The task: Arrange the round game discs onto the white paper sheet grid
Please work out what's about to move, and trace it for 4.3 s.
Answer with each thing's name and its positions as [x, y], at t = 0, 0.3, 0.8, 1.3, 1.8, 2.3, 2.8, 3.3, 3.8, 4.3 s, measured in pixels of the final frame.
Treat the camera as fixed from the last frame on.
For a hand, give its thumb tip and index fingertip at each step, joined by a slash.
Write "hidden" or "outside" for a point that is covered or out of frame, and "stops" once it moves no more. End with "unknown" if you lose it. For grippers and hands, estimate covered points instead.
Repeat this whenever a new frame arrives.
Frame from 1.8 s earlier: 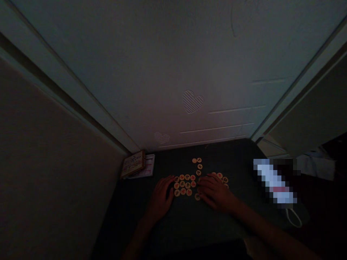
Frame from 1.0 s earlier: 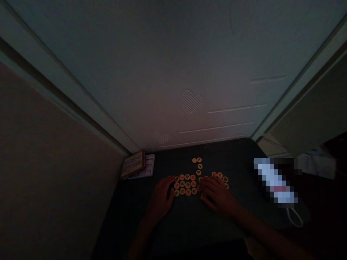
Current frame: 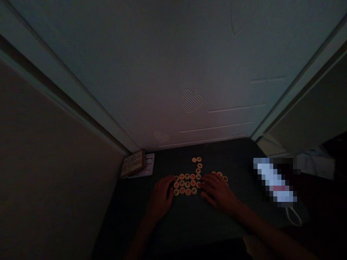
cluster of round wooden game discs: [195, 184] [197, 184] [197, 184] [197, 183] [201, 181] [204, 183] [203, 184] [202, 182] [206, 184] [207, 183]
left hand: [172, 188]/[176, 179] [172, 188]/[176, 179] [172, 188]/[176, 179] [170, 186]/[174, 178] [195, 179]/[203, 173] [200, 183]/[208, 179] [194, 188]/[203, 183] [194, 178]/[201, 174] [205, 187]/[214, 178] [203, 186]/[213, 178]
right hand: [204, 196]/[199, 186] [206, 201]/[202, 195] [208, 195]/[203, 186] [208, 187]/[204, 177] [209, 188]/[205, 176] [212, 195]/[207, 182] [213, 204]/[208, 193] [214, 189]/[209, 176] [220, 201]/[215, 192] [218, 196]/[213, 185]

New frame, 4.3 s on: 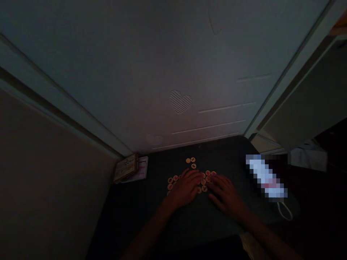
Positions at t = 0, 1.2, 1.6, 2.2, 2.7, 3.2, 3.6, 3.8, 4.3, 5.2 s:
cluster of round wooden game discs: [201, 183] [197, 183] [197, 183] [200, 183] [195, 183] [192, 184] stops
left hand: [197, 187]/[207, 178] [200, 197]/[212, 190] [205, 198]/[209, 183] [205, 193]/[205, 177] [177, 200]/[170, 177] [186, 203]/[184, 175] [187, 201]/[185, 176] [188, 200]/[187, 175] [188, 198]/[187, 176] [184, 199]/[181, 174]
right hand: [212, 196]/[207, 185] [216, 182]/[210, 174] [218, 192]/[215, 175] [216, 194]/[212, 174] [222, 194]/[218, 174] [198, 201]/[192, 175] [197, 198]/[193, 176] [197, 198]/[192, 176] [195, 199]/[192, 177] [194, 198]/[190, 178]

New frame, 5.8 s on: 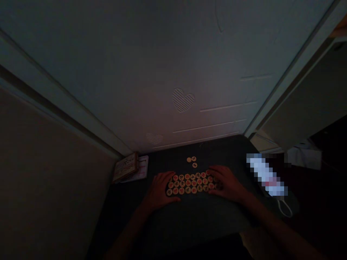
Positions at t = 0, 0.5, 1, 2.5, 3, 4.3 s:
left hand: [179, 201]/[176, 174] [185, 201]/[182, 174] [185, 199]/[182, 174] [151, 175]/[163, 166] [155, 176]/[166, 166] [173, 184]/[172, 172]
right hand: [211, 193]/[208, 173] [217, 194]/[216, 172] [217, 193]/[215, 171] [226, 176]/[224, 165] [226, 176]/[222, 166] [198, 166]/[195, 163]

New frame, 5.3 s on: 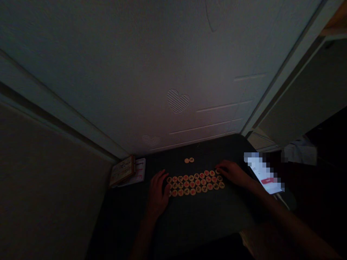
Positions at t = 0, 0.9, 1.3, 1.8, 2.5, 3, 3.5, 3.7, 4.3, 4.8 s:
round wooden game disc: [187, 160] [187, 160] [187, 160] [187, 160] [187, 160] [186, 161] [185, 163] [184, 166] [196, 171] [198, 177]
round wooden game disc: [191, 160] [191, 160] [191, 160] [191, 160] [191, 160] [191, 160] [195, 162] [202, 166] stops
left hand: [168, 184]/[168, 175] [198, 203]/[197, 175] [200, 201]/[199, 175] [201, 200]/[200, 175] [196, 190]/[195, 171] [187, 163]/[189, 159] [186, 165]/[189, 163] [186, 167]/[187, 165] [196, 171]/[198, 169] [198, 177]/[198, 173]
right hand: [218, 170]/[215, 170] [207, 197]/[202, 174] [207, 196]/[202, 176] [207, 197]/[202, 176] [208, 188]/[203, 174] [193, 163]/[190, 160] [197, 165]/[195, 163] [204, 167]/[202, 166] [203, 181]/[198, 173] [200, 184]/[197, 178]

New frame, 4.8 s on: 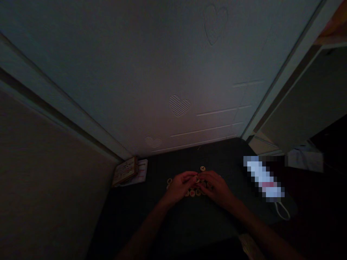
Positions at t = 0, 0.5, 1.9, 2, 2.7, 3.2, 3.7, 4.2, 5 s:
round wooden game disc: [197, 178] hidden [191, 171] [190, 173] stops
round wooden game disc: [203, 168] [203, 168] hidden hidden [194, 173] stops
left hand: [197, 178]/[198, 175] [179, 199]/[182, 197] [156, 193]/[157, 190] [156, 193]/[157, 190] [158, 194]/[159, 190] [178, 202]/[171, 176] [185, 203]/[180, 177] [189, 201]/[185, 176] [191, 199]/[188, 179]
right hand: [199, 186]/[196, 180] [205, 199]/[201, 194] [193, 172]/[191, 170] [191, 172]/[189, 171] [194, 171]/[192, 173] [220, 201]/[219, 174] [210, 204]/[206, 177] [207, 202]/[202, 178] [207, 200]/[202, 178]

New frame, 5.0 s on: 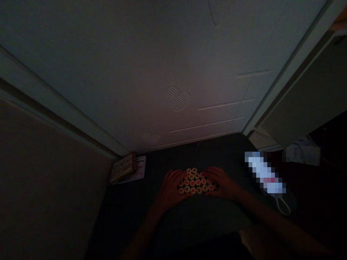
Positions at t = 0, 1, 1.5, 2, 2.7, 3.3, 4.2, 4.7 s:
left hand: [191, 195]/[188, 175] [192, 197]/[189, 176] [192, 195]/[188, 175] [192, 193]/[188, 174] [173, 198]/[167, 176] [173, 196]/[167, 178] [161, 198]/[162, 191] unknown
right hand: [207, 196]/[202, 174] [203, 197]/[199, 175] [203, 195]/[199, 174] [202, 195]/[199, 174] [218, 193]/[216, 172] [219, 191]/[218, 172] [228, 189]/[228, 176] [232, 190]/[230, 185]

